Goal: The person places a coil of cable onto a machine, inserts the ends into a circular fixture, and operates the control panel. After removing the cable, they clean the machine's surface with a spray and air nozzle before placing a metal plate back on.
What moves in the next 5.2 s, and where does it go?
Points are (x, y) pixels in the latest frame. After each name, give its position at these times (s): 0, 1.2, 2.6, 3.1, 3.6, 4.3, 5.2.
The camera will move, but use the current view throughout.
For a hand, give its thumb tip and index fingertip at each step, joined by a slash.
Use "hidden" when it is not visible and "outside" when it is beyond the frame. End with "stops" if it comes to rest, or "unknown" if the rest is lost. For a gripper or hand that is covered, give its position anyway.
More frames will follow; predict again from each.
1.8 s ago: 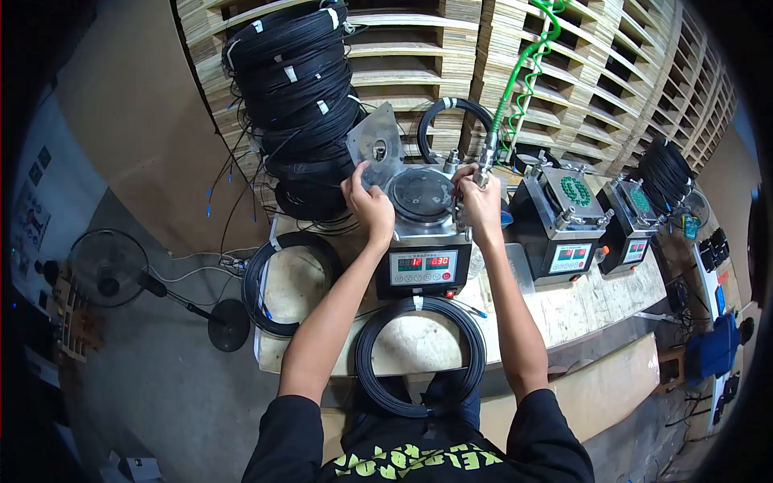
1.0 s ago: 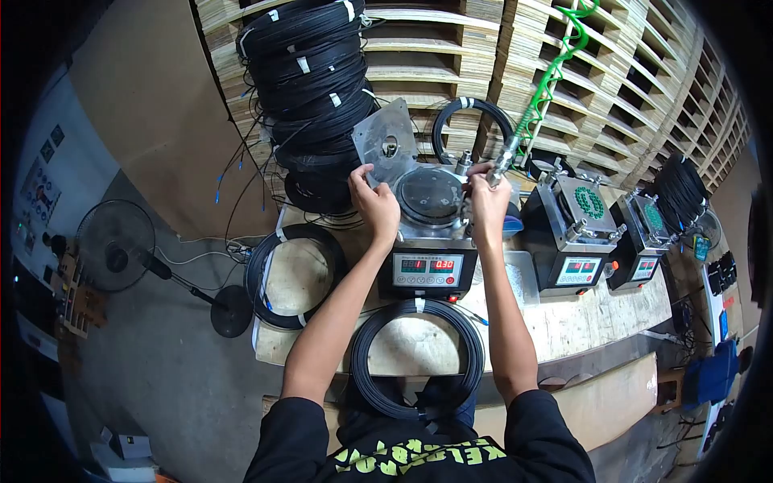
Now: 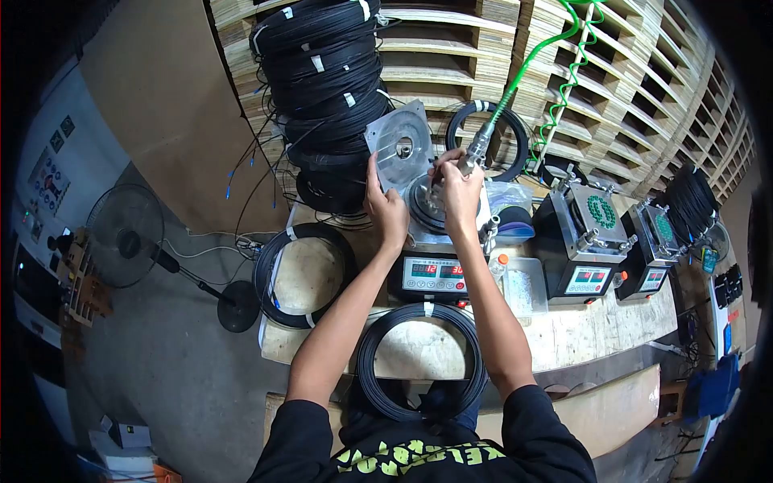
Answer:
square metal fixture plate: (400, 145) (405, 145) (406, 143) (405, 144) (404, 146) (406, 146) (416, 145)
air spray gun with green hose: (459, 168) (528, 203) (516, 186) (501, 180) (532, 189) (535, 190) (610, 142)
dark round polishing pad: (432, 200) (457, 202) (436, 156) (441, 152) (447, 200) stops
left hand: (389, 193)/(375, 155) (436, 217)/(453, 194) (425, 177)/(439, 158) (419, 175)/(425, 143) (433, 223)/(446, 207) (438, 209)/(456, 182) (407, 184)/(406, 150)
right hand: (445, 163)/(440, 166) (510, 197)/(507, 190) (501, 183)/(498, 173) (494, 168)/(494, 162) (525, 178)/(526, 169) (525, 181)/(526, 168) (604, 135)/(612, 132)

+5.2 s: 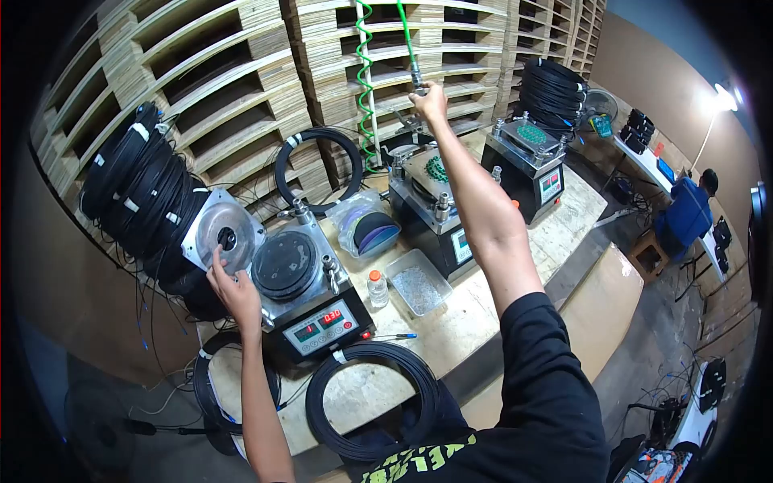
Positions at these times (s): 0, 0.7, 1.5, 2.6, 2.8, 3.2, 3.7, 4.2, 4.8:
air spray gun with green hose: (417, 99) (382, 139) stops
clear bottle with orange cap: (378, 289) (378, 289) (374, 256) (242, 262) (248, 239) (269, 263) (339, 237) (379, 294) (372, 300)
left hand: (238, 275)/(219, 247) (236, 276)/(201, 263) (241, 275)/(217, 257) (243, 281)/(211, 262) (244, 280)/(211, 262) (242, 280)/(211, 263) (243, 279)/(213, 261) (216, 279)/(209, 280) (224, 272)/(220, 266)
right hand: (409, 95)/(418, 87) (402, 200)/(392, 187) (367, 271)/(377, 241) (253, 253)/(246, 252) (261, 234)/(253, 232) (288, 260)/(274, 258) (343, 248)/(352, 223) (382, 304)/(383, 280) (370, 248)/(360, 231)

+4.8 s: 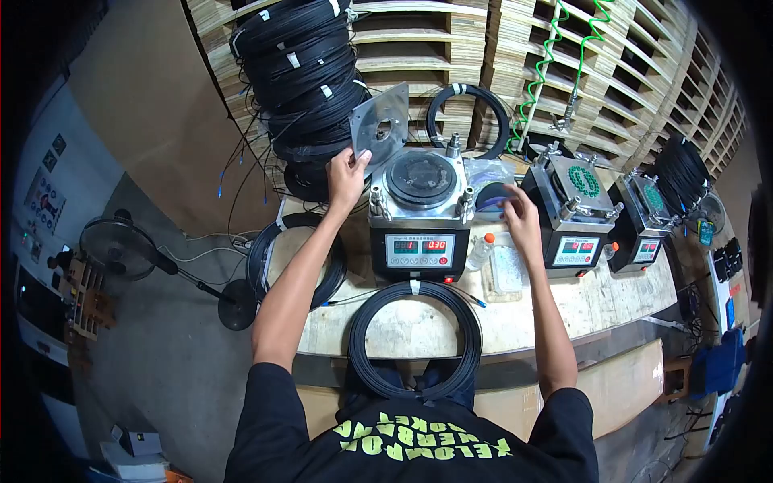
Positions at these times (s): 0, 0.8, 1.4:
square metal fixture plate: (380, 128) (423, 143) (419, 165)
left hand: (366, 156)/(363, 149) (388, 154)/(377, 134) (384, 177)/(380, 157)
right hand: (505, 205)/(503, 187) (457, 139)/(454, 131) (450, 162)/(459, 155)

